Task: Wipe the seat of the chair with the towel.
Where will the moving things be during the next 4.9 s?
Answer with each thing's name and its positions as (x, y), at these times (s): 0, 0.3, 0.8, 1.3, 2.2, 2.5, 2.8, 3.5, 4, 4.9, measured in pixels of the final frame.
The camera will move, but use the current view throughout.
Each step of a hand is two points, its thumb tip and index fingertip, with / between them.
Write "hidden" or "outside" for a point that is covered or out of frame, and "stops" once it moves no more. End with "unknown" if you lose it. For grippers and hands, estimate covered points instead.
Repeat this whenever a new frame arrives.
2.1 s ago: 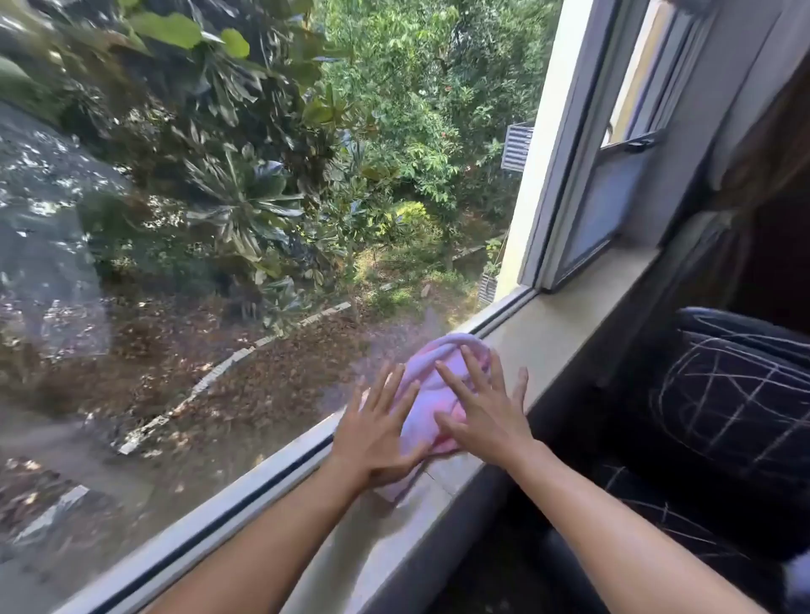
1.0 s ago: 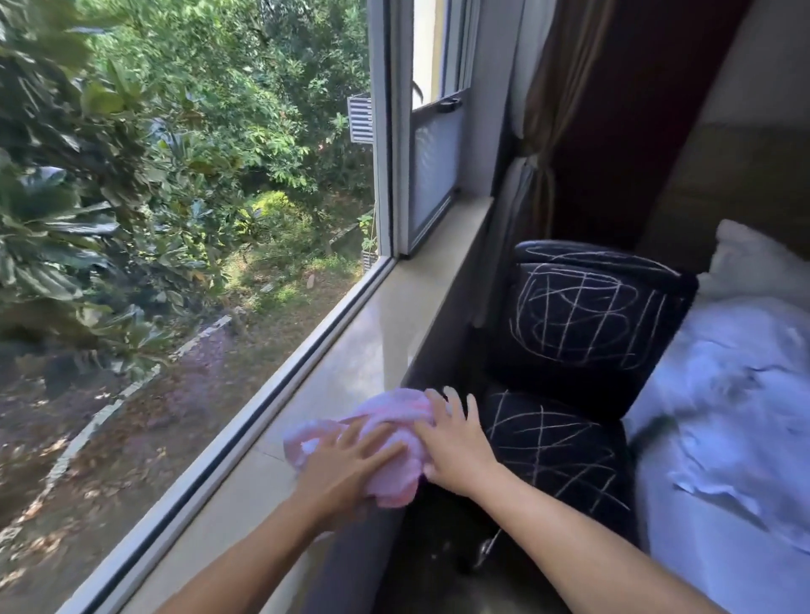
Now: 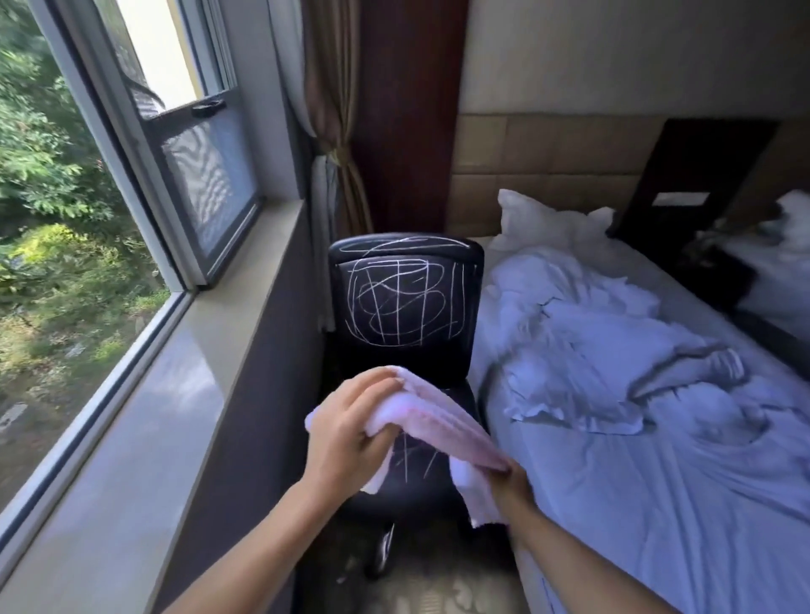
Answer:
pink and white towel: (420, 428) (449, 416) (432, 385) (409, 417) (396, 420) (397, 419) (390, 436) (408, 441) (400, 419) (402, 421)
left hand: (383, 416)/(395, 382) (424, 425)/(427, 378) (440, 377)/(447, 379) (421, 412)/(419, 412) (369, 475)/(350, 450) (367, 474)/(351, 449) (364, 475)/(340, 450) (368, 483)/(356, 456) (368, 479)/(350, 453) (372, 481)/(357, 461)
right hand: (475, 466)/(476, 457) (460, 411)/(455, 400) (421, 389)/(434, 345) (409, 405)/(407, 387) (367, 415)/(356, 394) (354, 418)/(353, 410) (347, 457)/(340, 448) (372, 449)/(368, 432) (354, 430)/(356, 416) (359, 422)/(351, 405)

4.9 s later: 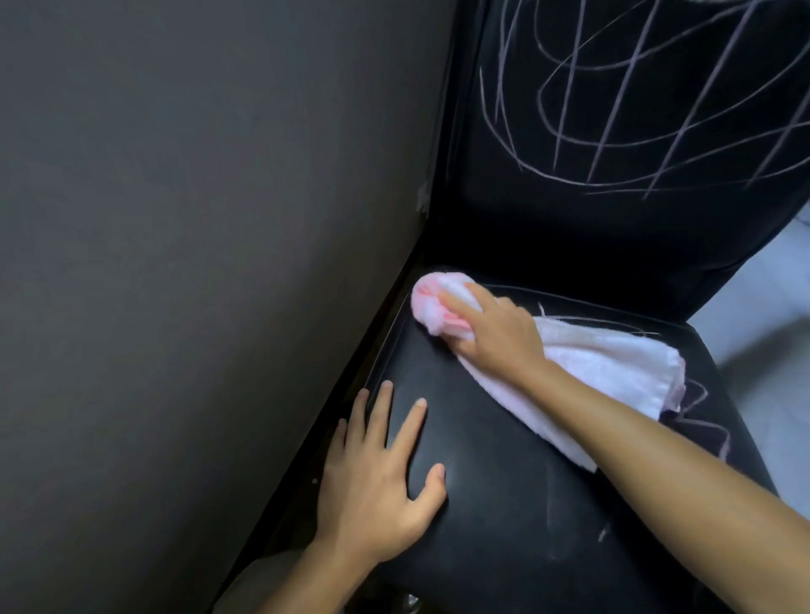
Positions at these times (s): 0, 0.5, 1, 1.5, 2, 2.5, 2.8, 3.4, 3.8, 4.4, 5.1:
pink and white towel: (551, 361) (539, 326) (584, 423) (552, 312) (554, 376) (553, 320) (551, 317) (601, 407) (590, 325) (664, 480) (601, 332)
left hand: (439, 468)/(418, 403) (438, 461)/(425, 393) (456, 396)/(421, 342) (455, 395)/(421, 338) (456, 400)/(423, 340) (458, 402)/(421, 342) (457, 399)/(421, 341) (460, 404)/(440, 348) stops
right hand: (447, 326)/(441, 286) (447, 302)/(442, 268) (463, 395)/(455, 351) (464, 278)/(466, 246) (452, 365)/(435, 339) (462, 284)/(464, 255) (463, 291)/(464, 262) (489, 375)/(476, 334) (503, 286)/(498, 252) (539, 468)/(515, 418) (514, 292)/(509, 266)

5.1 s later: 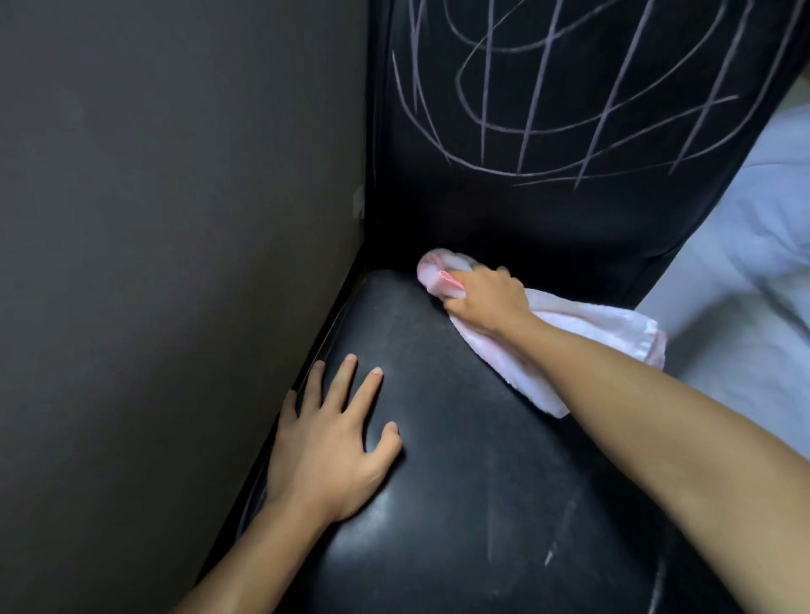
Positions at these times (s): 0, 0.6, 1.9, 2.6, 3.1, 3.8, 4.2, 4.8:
pink and white towel: (542, 327) (563, 440) (673, 383) (599, 380) (617, 427) (600, 382) (645, 408) (647, 398)
left hand: (393, 424)/(378, 363) (397, 428)/(381, 375) (391, 425)/(381, 380) (472, 383)/(449, 319) (462, 366)/(459, 347) (469, 372)/(456, 343) (477, 381)/(455, 340) (469, 379)/(456, 340)
right hand: (451, 294)/(444, 267) (432, 431)/(415, 396) (620, 330)/(613, 315) (488, 348)/(483, 311) (498, 412)/(477, 380) (496, 362)/(482, 340) (537, 372)/(518, 342) (552, 361)/(539, 334)

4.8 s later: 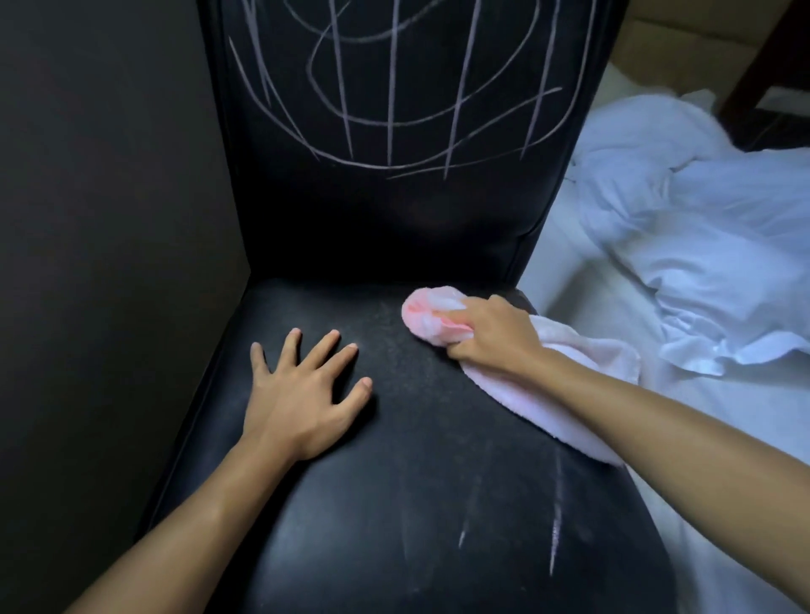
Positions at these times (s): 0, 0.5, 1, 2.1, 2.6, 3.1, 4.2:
pink and white towel: (532, 365) (550, 398) (532, 345) (531, 336) (509, 485) (604, 506) (578, 532)
left hand: (368, 378)/(355, 340) (370, 386)/(355, 339) (370, 389)/(353, 339) (376, 390)/(351, 343) (376, 397)/(354, 345) (371, 389)/(349, 348) (375, 389)/(354, 346)
right hand: (449, 345)/(435, 321) (466, 363)/(441, 337) (484, 316)/(473, 295) (453, 323)/(452, 293) (374, 436)/(387, 384) (513, 438)/(510, 396) (475, 459)/(478, 412)

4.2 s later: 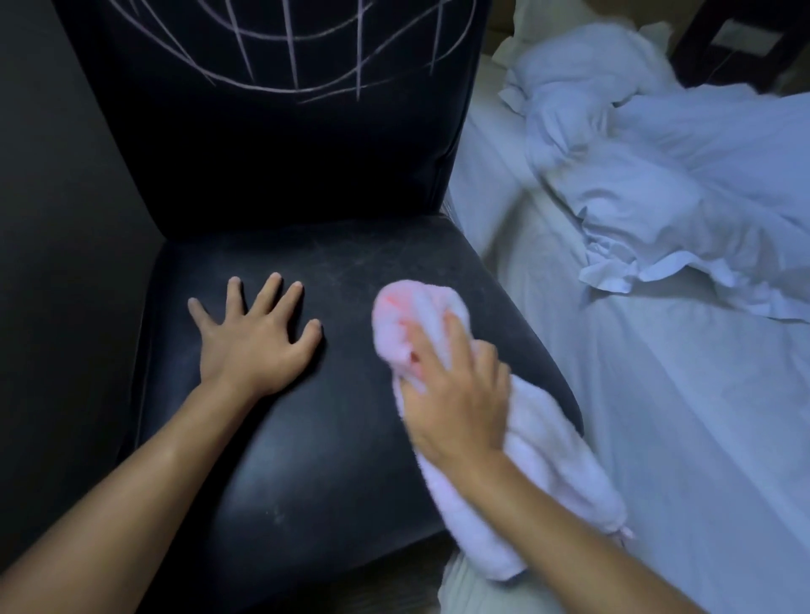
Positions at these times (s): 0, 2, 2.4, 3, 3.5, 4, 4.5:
pink and white towel: (494, 424) (519, 420) (519, 360) (544, 479) (522, 348) (549, 455) (524, 338)
black swivel chair: (316, 247) (394, 251) (373, 244) stops
left hand: (318, 317)/(297, 279) (514, 358)/(515, 320) (507, 336)/(508, 302) (495, 345)/(506, 320) (498, 343)/(508, 311) (492, 349)/(503, 320) (493, 346)/(502, 317)
right hand: (409, 372)/(413, 332) (527, 354)/(537, 339) (517, 325)/(510, 329) (527, 450)/(541, 416) (591, 312)/(604, 326) (511, 445)/(542, 402) (519, 269)/(512, 269)

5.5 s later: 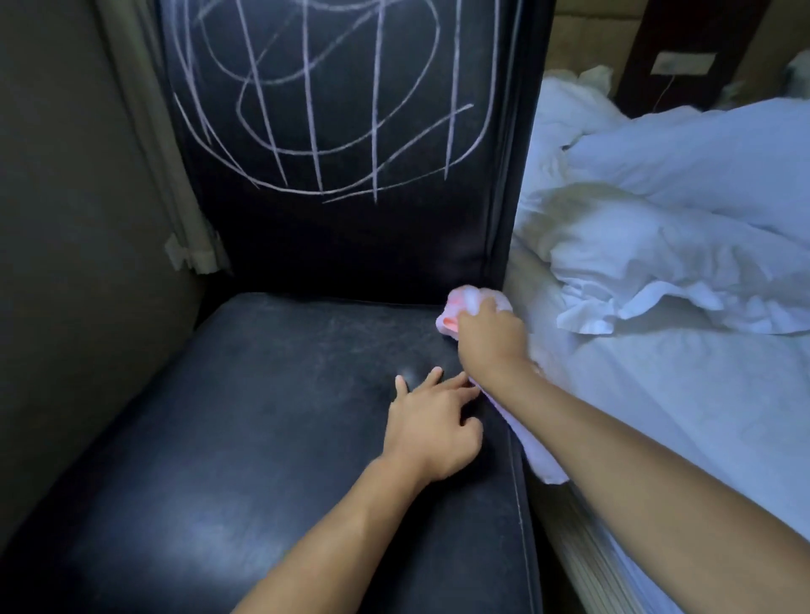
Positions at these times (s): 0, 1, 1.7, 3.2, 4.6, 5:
pink and white towel: (494, 373) (300, 421) (258, 580) outside hidden (167, 475)
black swivel chair: (348, 310) (284, 320) (208, 351) (248, 343) stops
left hand: (465, 418)/(482, 391) (265, 597)/(228, 499) (135, 595)/(97, 518) outside/(80, 567) unknown
right hand: (472, 332)/(468, 317) (157, 439)/(149, 407) (130, 524)/(187, 435) (175, 523)/(194, 445) (210, 542)/(206, 468) (213, 544)/(210, 471)

